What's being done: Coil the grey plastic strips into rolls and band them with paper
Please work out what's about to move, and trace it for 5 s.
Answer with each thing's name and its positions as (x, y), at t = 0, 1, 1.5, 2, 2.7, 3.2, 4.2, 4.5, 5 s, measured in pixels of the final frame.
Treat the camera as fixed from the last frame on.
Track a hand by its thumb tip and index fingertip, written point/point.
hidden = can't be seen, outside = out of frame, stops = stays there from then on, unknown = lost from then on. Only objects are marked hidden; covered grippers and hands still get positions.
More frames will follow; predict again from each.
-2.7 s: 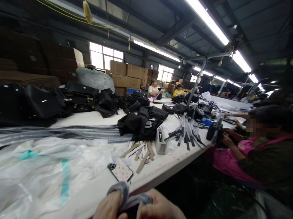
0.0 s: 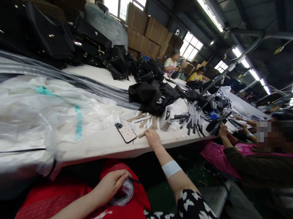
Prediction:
grey plastic-sleeved strip: (124, 192) (121, 190) (120, 191) (129, 195) (127, 196) (121, 184) (133, 150) (133, 153) (131, 149)
white and brown paper strip: (143, 134) (133, 194) (129, 188) (133, 181) (131, 182) (125, 176) (132, 148) stops
left hand: (130, 175)/(131, 181) (128, 171)/(129, 178) (127, 173)/(127, 181) (132, 184)/(131, 193) (130, 184)/(127, 180) (127, 176)/(129, 171) (132, 149)/(130, 144) stops
right hand: (147, 134)/(144, 132) (130, 191)/(128, 192) (126, 185)/(127, 187) (132, 169)/(130, 177) (130, 181)/(130, 181) (130, 191)/(124, 171) unknown

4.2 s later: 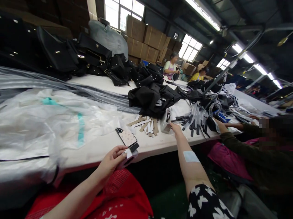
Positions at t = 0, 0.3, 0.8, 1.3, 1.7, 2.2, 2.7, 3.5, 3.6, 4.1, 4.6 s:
grey plastic-sleeved strip: (130, 155) (131, 158) (129, 154) (121, 153) (121, 157) (120, 157) (120, 154) (116, 150) (121, 152) (159, 122) hidden
white and brown paper strip: (129, 153) (129, 155) (128, 155) (123, 152) (124, 156) (122, 155) (122, 154) (122, 156) (125, 158) hidden hidden
left hand: (129, 154)/(127, 149) (128, 156)/(128, 150) (129, 155)/(126, 150) (123, 154)/(121, 149) (123, 159)/(123, 149) (121, 159)/(121, 148) (120, 156)/(122, 148) (119, 161)/(123, 152) (122, 163)/(125, 153) unknown

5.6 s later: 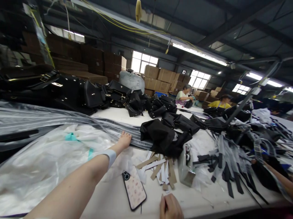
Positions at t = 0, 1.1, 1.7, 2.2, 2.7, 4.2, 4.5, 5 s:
left hand: (131, 139)/(131, 138) (94, 192)/(99, 186) outside outside outside (143, 204)/(149, 200) outside (139, 217)/outside
right hand: (164, 198)/(163, 204) outside outside outside outside outside outside outside

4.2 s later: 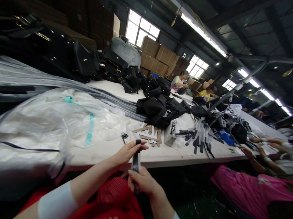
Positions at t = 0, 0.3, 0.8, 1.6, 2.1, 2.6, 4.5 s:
grey plastic-sleeved strip: (136, 162) (148, 165) (139, 161) (136, 161) (145, 166) (135, 158) (128, 155)
left hand: (141, 145)/(145, 145) (143, 167)/(140, 171) (140, 148)/(144, 155) (137, 146)/(142, 157) (143, 161)/(140, 179) (138, 151)/(135, 151) (128, 142)/(130, 153)
right hand: (130, 172)/(123, 181) (154, 162)/(153, 169) (133, 173)/(130, 171) (129, 181)/(125, 184) (151, 168)/(149, 159) (139, 186)/(130, 197) (133, 155)/(127, 154)

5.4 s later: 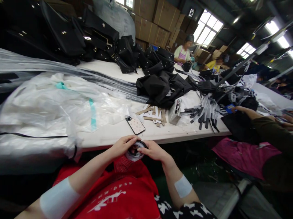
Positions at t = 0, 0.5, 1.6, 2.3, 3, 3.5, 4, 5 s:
grey plastic-sleeved strip: (135, 150) (136, 148) (131, 171) (131, 173) (132, 173) stops
left hand: (138, 139)/(141, 141) (139, 142)/(139, 146) (139, 158)/(138, 162) stops
right hand: (137, 150)/(135, 149) (138, 149)/(136, 148) (155, 118)/(154, 117) (155, 117)/(155, 118) (153, 126)/(154, 126) (161, 118)/(160, 119) (157, 126)/(157, 127) (156, 132)/(155, 131)

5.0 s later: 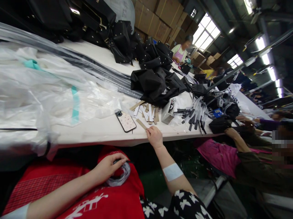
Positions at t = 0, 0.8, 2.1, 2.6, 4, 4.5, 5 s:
grey plastic-sleeved strip: (119, 173) (117, 174) (118, 179) (120, 180) (122, 163) (130, 159) (130, 158)
white and brown paper strip: hidden (147, 123) (125, 169) (129, 165) (128, 155) stops
left hand: (127, 160)/(126, 164) (126, 161)/(126, 164) (125, 161)/(125, 169) (129, 169)/(126, 174) (128, 157)/(128, 154) (128, 157)/(127, 155) (129, 155)/(129, 152)
right hand: (147, 131)/(147, 130) (149, 127)/(150, 127) (127, 168)/(129, 167) (127, 158)/(127, 164) (130, 170)/(127, 152) (174, 113)/(172, 116) (171, 121)/(170, 125)

